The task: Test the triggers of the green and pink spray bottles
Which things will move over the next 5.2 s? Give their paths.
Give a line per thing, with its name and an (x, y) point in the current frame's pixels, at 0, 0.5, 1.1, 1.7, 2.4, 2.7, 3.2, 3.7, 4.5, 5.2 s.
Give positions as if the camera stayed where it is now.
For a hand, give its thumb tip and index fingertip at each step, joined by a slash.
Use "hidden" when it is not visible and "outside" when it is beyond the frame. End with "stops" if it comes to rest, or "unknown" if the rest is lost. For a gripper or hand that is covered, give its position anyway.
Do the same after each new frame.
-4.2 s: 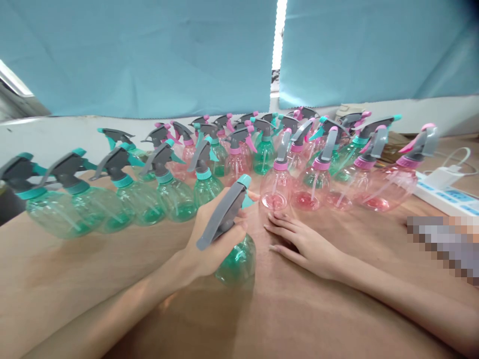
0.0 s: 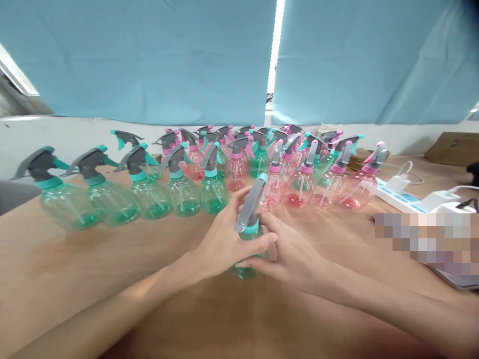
green spray bottle: (250, 233) (245, 202) (243, 185) (244, 173) stops
pink spray bottle: (272, 181) (272, 181) (272, 181) (272, 181) (272, 179) (272, 180) (282, 207) (258, 222) (229, 224) (235, 222)
left hand: (270, 235)/(258, 189) (229, 248)/(232, 232) (244, 258)/(247, 236) (261, 253)/(263, 232) (278, 242)/(279, 226) (263, 222)/(267, 218) (277, 216)/(270, 195) (263, 204)/(265, 184) (241, 208)/(254, 198) (240, 206)/(251, 200)
right hand: (243, 263)/(243, 228) (244, 216)/(247, 194) (241, 195)/(245, 178) (243, 191)/(245, 167) (268, 182)/(275, 165) (266, 183)/(273, 175) (275, 221)/(280, 197) (245, 271)/(249, 214) (257, 242)/(247, 230) (257, 241)/(246, 227)

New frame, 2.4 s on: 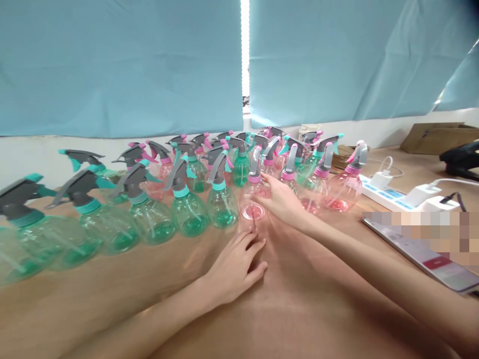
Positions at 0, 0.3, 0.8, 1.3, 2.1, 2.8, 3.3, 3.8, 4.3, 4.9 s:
pink spray bottle: (254, 191) (254, 194) (265, 230) (234, 259) (192, 272) (202, 266) (203, 264) (204, 262) (207, 259) (206, 257)
left hand: (267, 265)/(267, 243) (248, 244)/(252, 238) (260, 241)/(251, 215) (240, 232)/(241, 207) (213, 242)/(227, 228) (212, 238)/(226, 227) unknown
right hand: (251, 195)/(257, 175) (248, 197)/(257, 186) (259, 246)/(262, 215) (224, 322)/(227, 243) (244, 268)/(232, 253) stops

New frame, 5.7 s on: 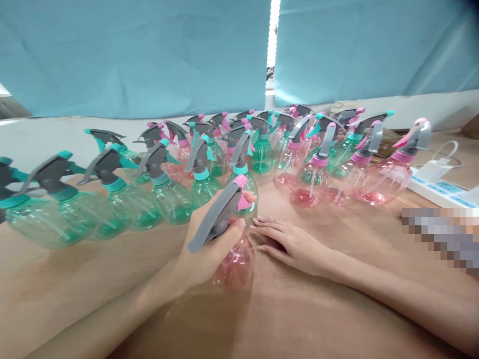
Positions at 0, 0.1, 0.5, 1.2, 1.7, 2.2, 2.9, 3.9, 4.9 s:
left hand: (240, 218)/(244, 209) (242, 219)/(245, 208) (242, 221)/(250, 198) (243, 220)/(252, 198) (238, 223)/(251, 208) unknown
right hand: (263, 250)/(250, 232) (263, 253)/(250, 227) (267, 262)/(245, 222) (261, 255)/(245, 241) (259, 255)/(246, 235) (258, 255)/(246, 236) (263, 245)/(253, 240) (263, 242)/(253, 230) (267, 239)/(256, 239)

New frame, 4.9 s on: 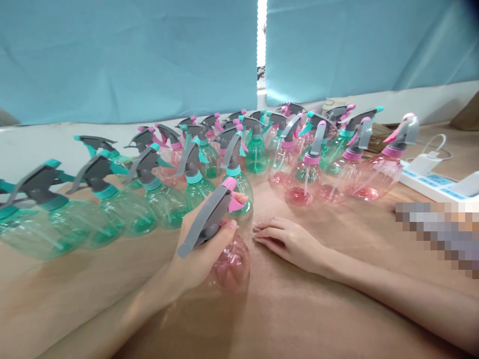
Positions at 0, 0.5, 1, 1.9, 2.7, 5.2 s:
left hand: (235, 220)/(246, 207) (231, 221)/(238, 212) unknown
right hand: (263, 240)/(252, 240) (263, 240)/(259, 242) (264, 232)/(256, 233) (260, 235)/(251, 227) stops

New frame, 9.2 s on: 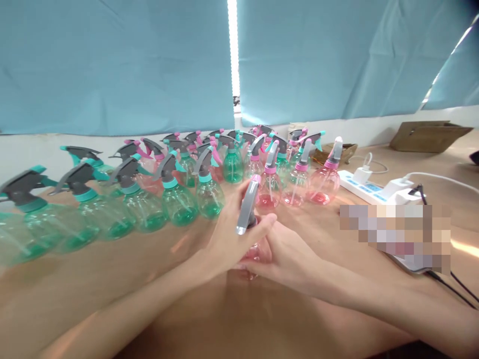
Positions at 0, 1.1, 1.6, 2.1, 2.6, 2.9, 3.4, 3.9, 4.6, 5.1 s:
pink spray bottle: (252, 234) (241, 188) (238, 187) stops
pink spray bottle: (269, 179) (269, 179) (269, 179) (269, 179) (268, 179) (271, 184) (258, 218) (202, 260) (185, 242) (188, 235)
left hand: (270, 215)/(260, 178) (235, 253)/(242, 239) (235, 251)/(242, 238) (253, 236)/(259, 228) (257, 229)/(263, 225) (260, 234)/(268, 232) (255, 223)/(251, 197) (215, 231)/(222, 213) (199, 217)/(208, 203) (200, 217)/(208, 202)
right hand: (237, 262)/(240, 238) (237, 198)/(241, 173) (239, 200)/(243, 168) (276, 186)/(280, 172) (259, 183)/(270, 172) (263, 189)/(273, 183) (255, 228)/(260, 214) (182, 297)/(204, 255) (232, 263)/(230, 234) (231, 264)/(228, 234)

